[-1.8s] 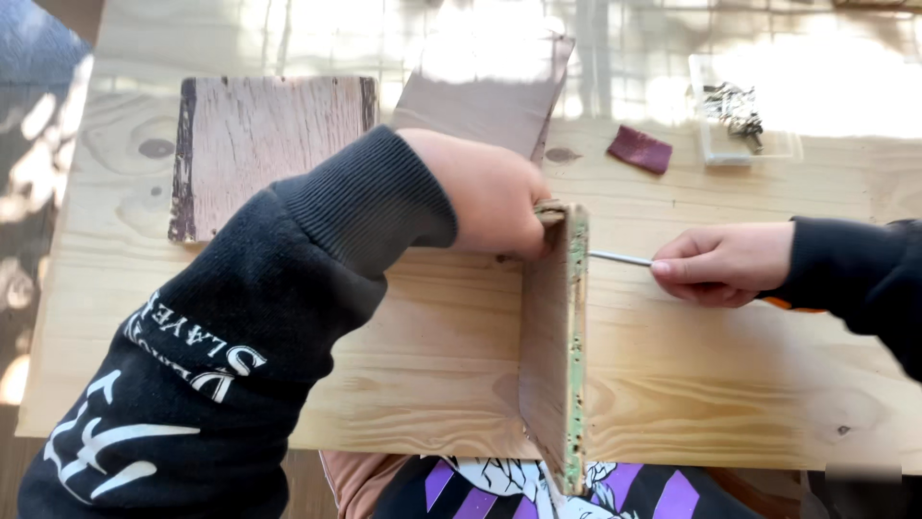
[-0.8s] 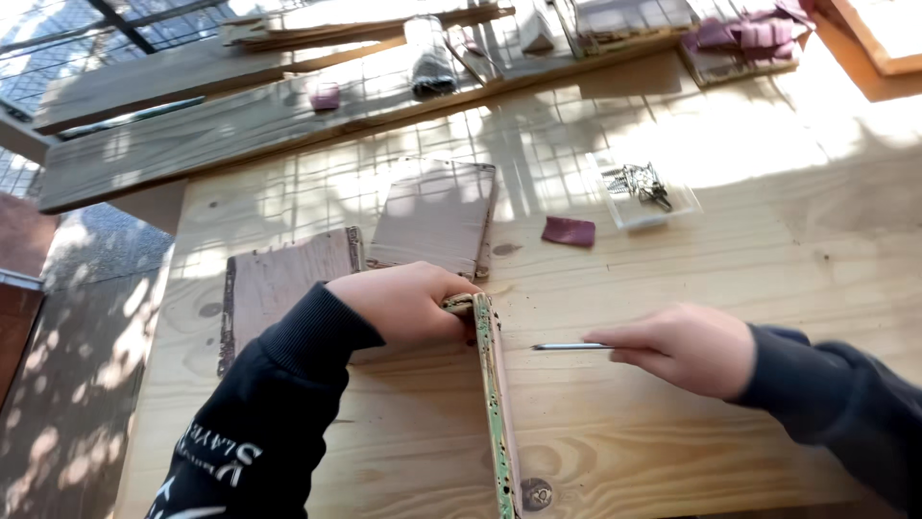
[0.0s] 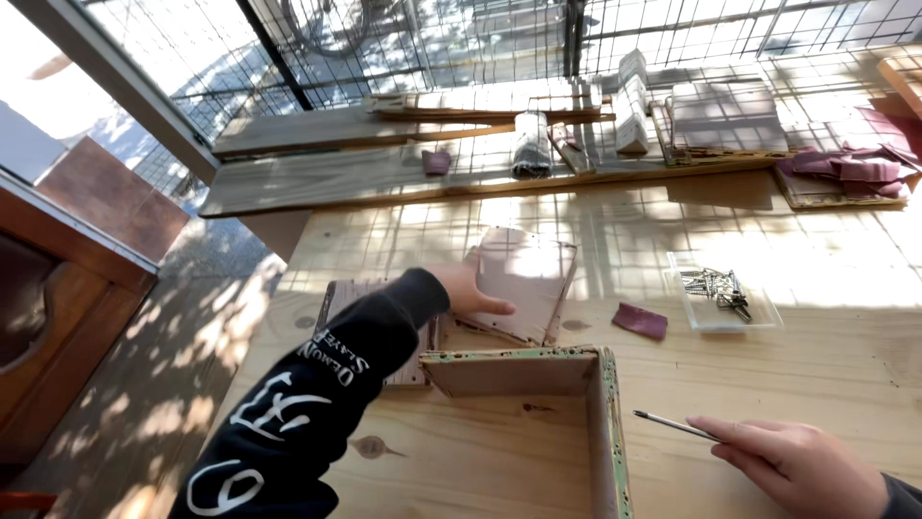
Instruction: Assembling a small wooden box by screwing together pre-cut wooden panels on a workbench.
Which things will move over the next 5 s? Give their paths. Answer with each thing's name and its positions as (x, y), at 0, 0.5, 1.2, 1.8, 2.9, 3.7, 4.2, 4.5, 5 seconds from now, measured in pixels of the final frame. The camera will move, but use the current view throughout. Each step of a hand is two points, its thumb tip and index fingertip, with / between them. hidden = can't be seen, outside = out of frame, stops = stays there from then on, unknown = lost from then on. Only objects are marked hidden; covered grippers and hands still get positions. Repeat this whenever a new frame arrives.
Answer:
black and orange screwdriver: (749, 450) (755, 464) (748, 440) (749, 438) (760, 471) (739, 455) (751, 433) (735, 432) (746, 439)
plywood panel with drilled holes: (519, 284) (412, 217) (373, 442) (336, 393) (355, 346) stops
plywood panel with pitted edges: (515, 287) (515, 287) (515, 287) (515, 287) (522, 285) (391, 219) (345, 326) (382, 405) outside
left hand: (511, 310)/(474, 244) (394, 245)/(382, 242) (273, 491)/(271, 481) (290, 461)/(273, 459) (504, 330)/(542, 231) (372, 209)/(374, 222) (299, 298)/(342, 302) (331, 412)/(339, 373) outside/(396, 517)
right hand: (725, 452)/(693, 417) (719, 463)/(689, 424) (712, 455)/(683, 416) (703, 449)/(706, 427) (707, 472)/(690, 434) (701, 469)/(685, 429) (709, 441)/(692, 413) (705, 449)/(689, 418) (690, 448)/(676, 401)

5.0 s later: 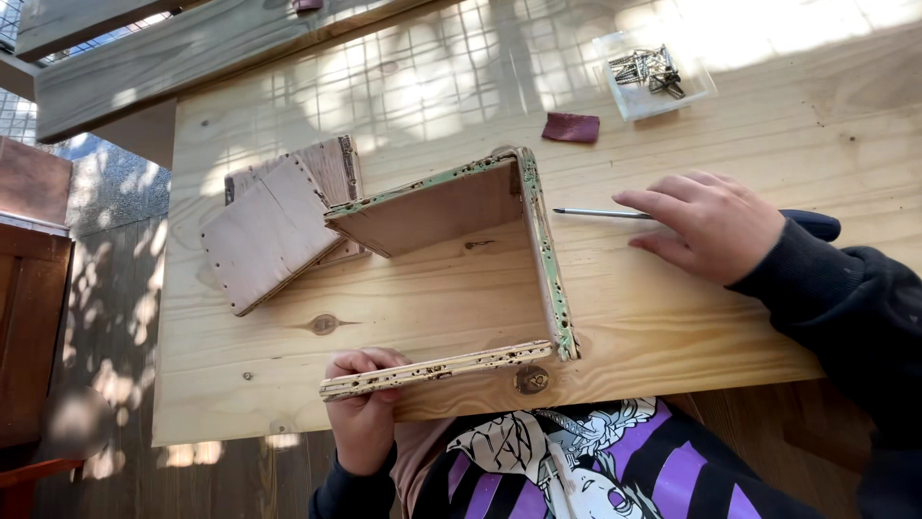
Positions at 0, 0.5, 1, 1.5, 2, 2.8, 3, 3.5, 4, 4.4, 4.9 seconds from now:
black and orange screwdriver: (691, 219) (672, 120) stops
plywood panel with pitted edges: (436, 369) (397, 396) (426, 405) (433, 391) (443, 386) (452, 392) (461, 364) (453, 364) (464, 386) (445, 387) (441, 375)
left hand: (394, 383)/(366, 374) (417, 417)/(369, 353) (484, 373)/(496, 354) (501, 367)/(507, 344) (524, 366)/(515, 327) (522, 365)/(519, 332) (519, 356)/(518, 326) (502, 347)/(513, 324) (518, 355)/(514, 326) (515, 366)/(513, 340) (512, 360)/(514, 332)
right hand: (639, 238)/(622, 197) (593, 410)/(583, 274) (594, 427)/(596, 283) (587, 430)/(583, 280) (718, 374)/(706, 397) (672, 68)/(669, 50) (658, 50)/(638, 48) (658, 45)/(640, 47) (657, 57)/(646, 65) (652, 67)/(634, 57) (642, 71)/(645, 63)

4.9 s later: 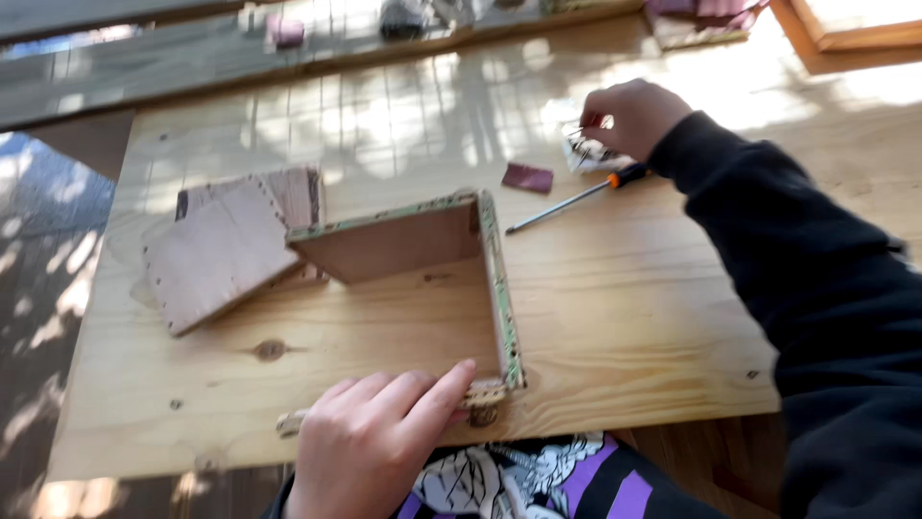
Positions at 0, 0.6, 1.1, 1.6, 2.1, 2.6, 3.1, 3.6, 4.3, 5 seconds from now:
black and orange screwdriver: (612, 182) (612, 182) (612, 182) (612, 182) (612, 182) (610, 187) (681, 221) (738, 367) (727, 363) (688, 345)
dark screw: (589, 128) (545, 378) (541, 383) (532, 382) (533, 383) (533, 383) (533, 383) (533, 383) (531, 384) (519, 382)
left hand: (462, 397)/(465, 369) (473, 400)/(472, 369) (473, 397)/(472, 362) (471, 383)/(521, 353) (471, 383)/(521, 363) (452, 374)/(518, 363) (469, 380)/(516, 361) (461, 386)/(517, 365) stops
right hand: (588, 141)/(591, 135) (574, 390)/(560, 379) (565, 394)/(550, 387) (545, 381)/(540, 351) (692, 221)/(713, 183) (664, 191)/(678, 146) (765, 243)/(769, 211) (861, 358)/(849, 339) (848, 349)/(833, 328) (793, 330)/(748, 314)

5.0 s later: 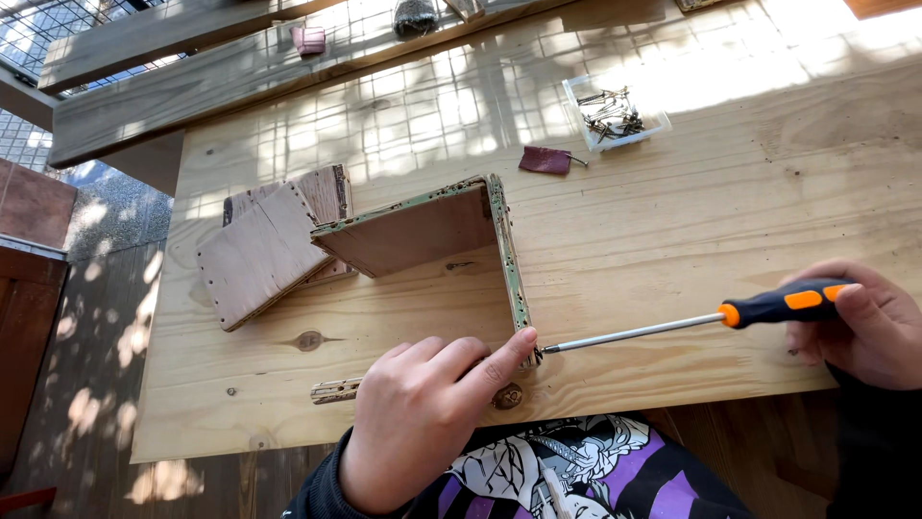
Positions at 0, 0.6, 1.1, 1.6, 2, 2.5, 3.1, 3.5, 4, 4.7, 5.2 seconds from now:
black and orange screwdriver: (728, 314) (659, 244) (661, 241) (661, 241) (661, 241) (661, 241) (730, 222) (762, 353) (725, 366) (719, 307) (692, 280)
plywood panel with pitted edges: (418, 375) (417, 376) (421, 373) (441, 369) (448, 371) (437, 370) (435, 375) (424, 375) stops
small metal screw: (579, 160) (579, 160) (584, 238) (590, 344) (569, 350) (551, 353) stops
left hand: (479, 357)/(530, 333) (488, 355)/(534, 330) (491, 353)/(536, 329) (510, 352)/(543, 328) (519, 351)/(546, 324) (505, 347)/(543, 324) (495, 348)/(541, 330) (475, 348)/(528, 330) (472, 346)/(531, 327) (480, 344)/(535, 325) (485, 354)/(536, 330)
right hand: (846, 291)/(795, 278) (678, 259)/(679, 219) (602, 157)/(600, 162) (588, 336)/(594, 338) (577, 354)/(564, 348) (555, 351)/(559, 328) (751, 267)/(765, 236) (808, 374)/(804, 337) (775, 392)/(766, 349) (770, 330)/(761, 292) (678, 219)/(676, 195)

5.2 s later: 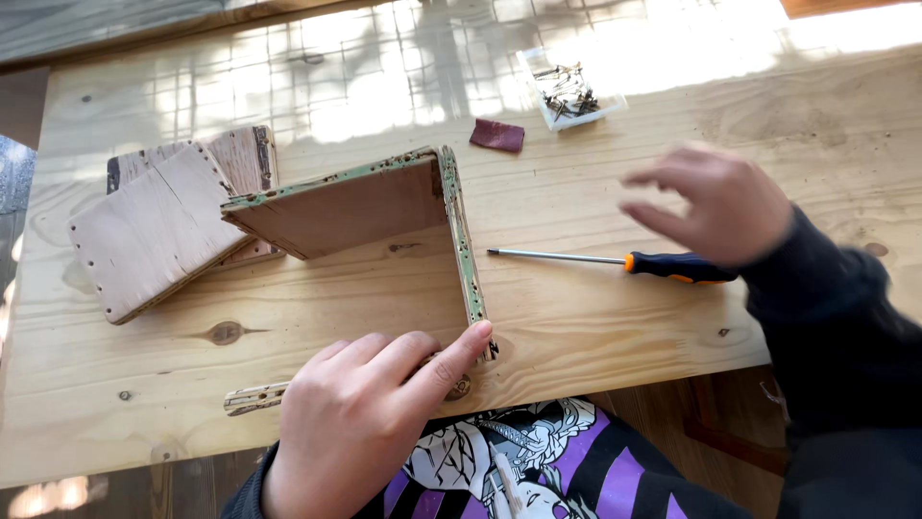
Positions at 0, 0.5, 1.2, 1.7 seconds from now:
dark screw: hidden hidden (518, 333) (496, 342)
left hand: (427, 351)/(482, 325) (429, 353)/(481, 331) (442, 348)/(489, 322) (446, 345)/(487, 320)
right hand: (623, 205)/(622, 180) (555, 98)/(560, 98) (534, 325)/(530, 328) (509, 343)/(501, 337)

